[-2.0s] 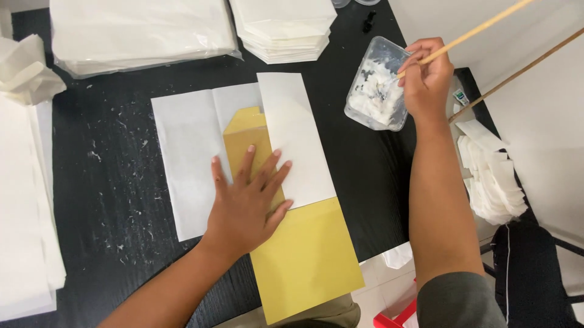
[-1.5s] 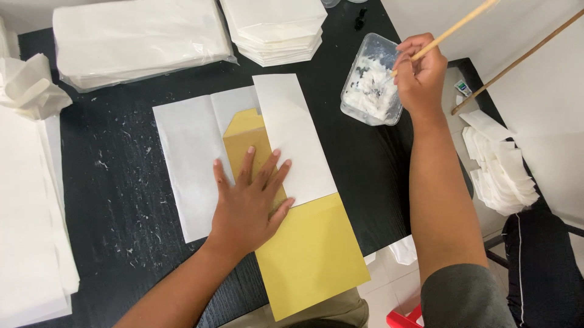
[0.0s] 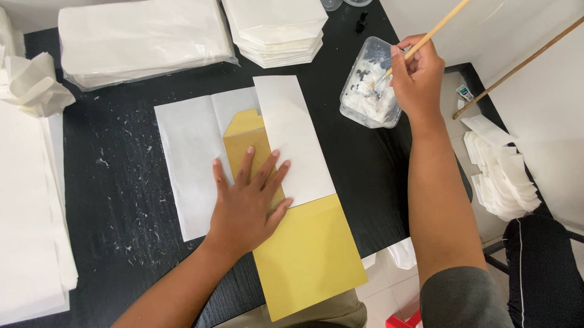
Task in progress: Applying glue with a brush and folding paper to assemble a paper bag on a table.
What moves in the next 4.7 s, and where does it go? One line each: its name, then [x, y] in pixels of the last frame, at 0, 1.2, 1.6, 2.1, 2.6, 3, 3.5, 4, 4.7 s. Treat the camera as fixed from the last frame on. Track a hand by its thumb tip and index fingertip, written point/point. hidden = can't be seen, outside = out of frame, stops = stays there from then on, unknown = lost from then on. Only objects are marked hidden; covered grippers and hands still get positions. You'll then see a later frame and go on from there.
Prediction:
wooden glue brush: [425, 40] [429, 49] [435, 48] [425, 47] [429, 44] [439, 48] [453, 40] [459, 49] [476, 43]
clear plastic glue container: [370, 84] [370, 84] [370, 84] [370, 84] [376, 76] [376, 68] stops
right hand: [394, 48]/[396, 50] [403, 66]/[394, 58] [416, 58]/[411, 48] [395, 60]/[393, 61] [388, 62]/[381, 62] [388, 58]/[381, 63] [390, 56]/[388, 54] [393, 53]/[392, 50] [437, 35]/[434, 40]

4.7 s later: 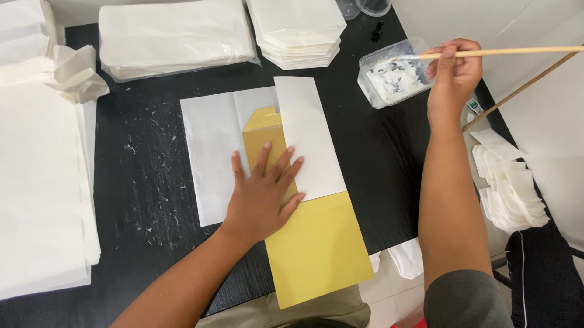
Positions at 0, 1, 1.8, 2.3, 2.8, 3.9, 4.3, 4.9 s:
wooden glue brush: [488, 53] [387, 53] [252, 56] [262, 53] [267, 55] [267, 56] [269, 61] [279, 54]
left hand: [303, 194]/[301, 158] [320, 209]/[318, 173] [323, 211]/[318, 176] [323, 211]/[317, 176] [323, 211]/[317, 177] [322, 211]/[316, 178] [322, 210]/[315, 176] [322, 212]/[320, 173]
right hand: [451, 44]/[448, 49] [337, 75]/[349, 54] [214, 94]/[210, 84] [210, 91]/[210, 86] [207, 90]/[210, 86] [210, 96]/[213, 84] [211, 97]/[208, 89] [214, 59]/[216, 48]

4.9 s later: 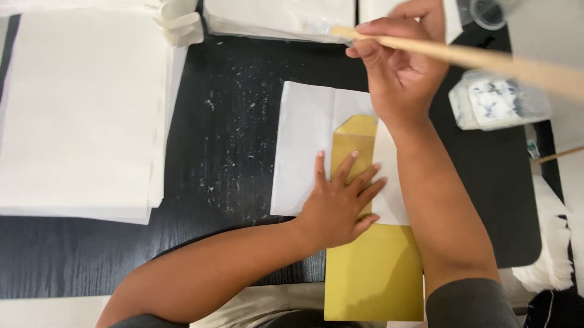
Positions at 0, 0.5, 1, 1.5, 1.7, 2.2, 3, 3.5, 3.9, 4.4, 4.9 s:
wooden glue brush: [438, 51] [524, 91] [507, 105] [488, 107] [489, 109] [503, 114] stops
clear plastic glue container: [498, 100] [489, 94] [486, 93] [493, 100] stops
white folded paper sheet: [330, 151] [330, 151] [332, 144] [329, 138] [320, 136] [313, 135] [308, 135] [308, 134] [312, 135] [315, 136] [340, 136]
yellow cardboard template: [372, 239] [372, 239] [371, 226] [360, 222] [350, 219] [347, 216] [352, 256] stops
left hand: [379, 219]/[386, 179] [366, 204]/[371, 163] [364, 202]/[370, 164] [356, 201]/[366, 162] [345, 200]/[356, 160] [343, 199]/[352, 160] [277, 75]/[262, 75] [255, 76]/[253, 67] [250, 84]/[243, 80] [289, 167]/[253, 123] [312, 198]/[312, 159]
right hand: [363, 39]/[362, 27] [489, 78]/[544, 70] [463, 114]/[510, 72] [513, 116]/[490, 77] [517, 113]/[489, 75] [389, 114]/[406, 75] [346, 135]/[353, 99] [348, 133]/[352, 100] stops

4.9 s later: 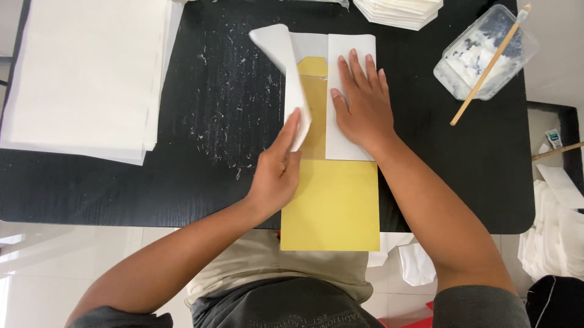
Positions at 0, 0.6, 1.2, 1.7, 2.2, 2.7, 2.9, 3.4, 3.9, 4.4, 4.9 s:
left hand: [295, 151]/[295, 112] [311, 149]/[323, 115] [339, 168]/[338, 134] [340, 122]/[339, 92] [346, 63]/[345, 39] [338, 180]/[346, 136] [301, 206]/[316, 171] outside/[274, 313] unknown
right hand: [336, 90]/[341, 59] [345, 89]/[344, 57] [358, 89]/[358, 46] [354, 86]/[359, 53] [354, 85]/[358, 53] [353, 84]/[356, 52] [342, 91]/[347, 56] [344, 127]/[342, 93] [344, 129]/[342, 97] [342, 141]/[346, 102] [341, 138]/[352, 96]

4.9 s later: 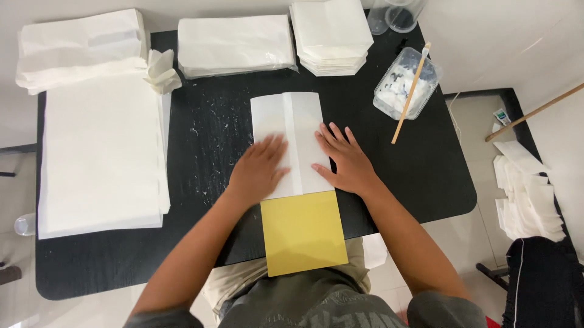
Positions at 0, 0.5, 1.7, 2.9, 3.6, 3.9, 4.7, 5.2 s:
white folded paper sheet: [291, 144] [290, 144] [290, 138] [286, 134] [288, 131] [287, 131] [283, 132] [282, 125]
yellow cardboard template: [303, 232] [308, 229] [306, 221] [306, 221] [306, 221] [306, 221] [302, 210] [295, 197]
left hand: [290, 171]/[288, 145] [299, 159]/[294, 128] [297, 192]/[302, 163] [308, 203]/[308, 175] [304, 157]/[299, 127] [290, 197]/[298, 188] [269, 116]/[262, 104] [266, 111]/[251, 105]
right hand: [313, 167]/[314, 134] [314, 162]/[313, 137] [317, 153]/[317, 132] [312, 139]/[312, 125] [311, 118]/[306, 100] [310, 119]/[305, 101] [289, 115]/[287, 110] [290, 108]/[289, 101]

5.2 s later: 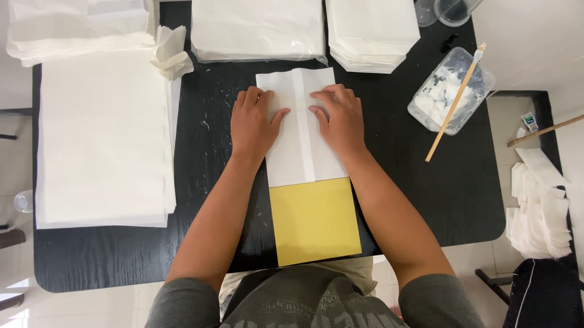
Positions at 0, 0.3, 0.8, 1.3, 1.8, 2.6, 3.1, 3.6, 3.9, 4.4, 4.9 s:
left hand: [286, 108]/[270, 98] [285, 109]/[270, 101] [285, 108]/[268, 100] [286, 107]/[269, 97] [285, 106]/[277, 99] [307, 141]/[303, 121] [321, 126]/[315, 119] [318, 122]/[314, 124] [317, 125]/[312, 128] [323, 140]/[304, 142] [316, 145]/[308, 140]
right hand: [313, 107]/[313, 99] [311, 105]/[323, 94] [312, 104]/[323, 95] [313, 103]/[326, 95] [315, 103]/[323, 97] [328, 134]/[310, 108] [334, 134]/[319, 96] [335, 132]/[320, 95] [337, 133]/[321, 95] [335, 133]/[321, 97] [310, 123]/[315, 99]

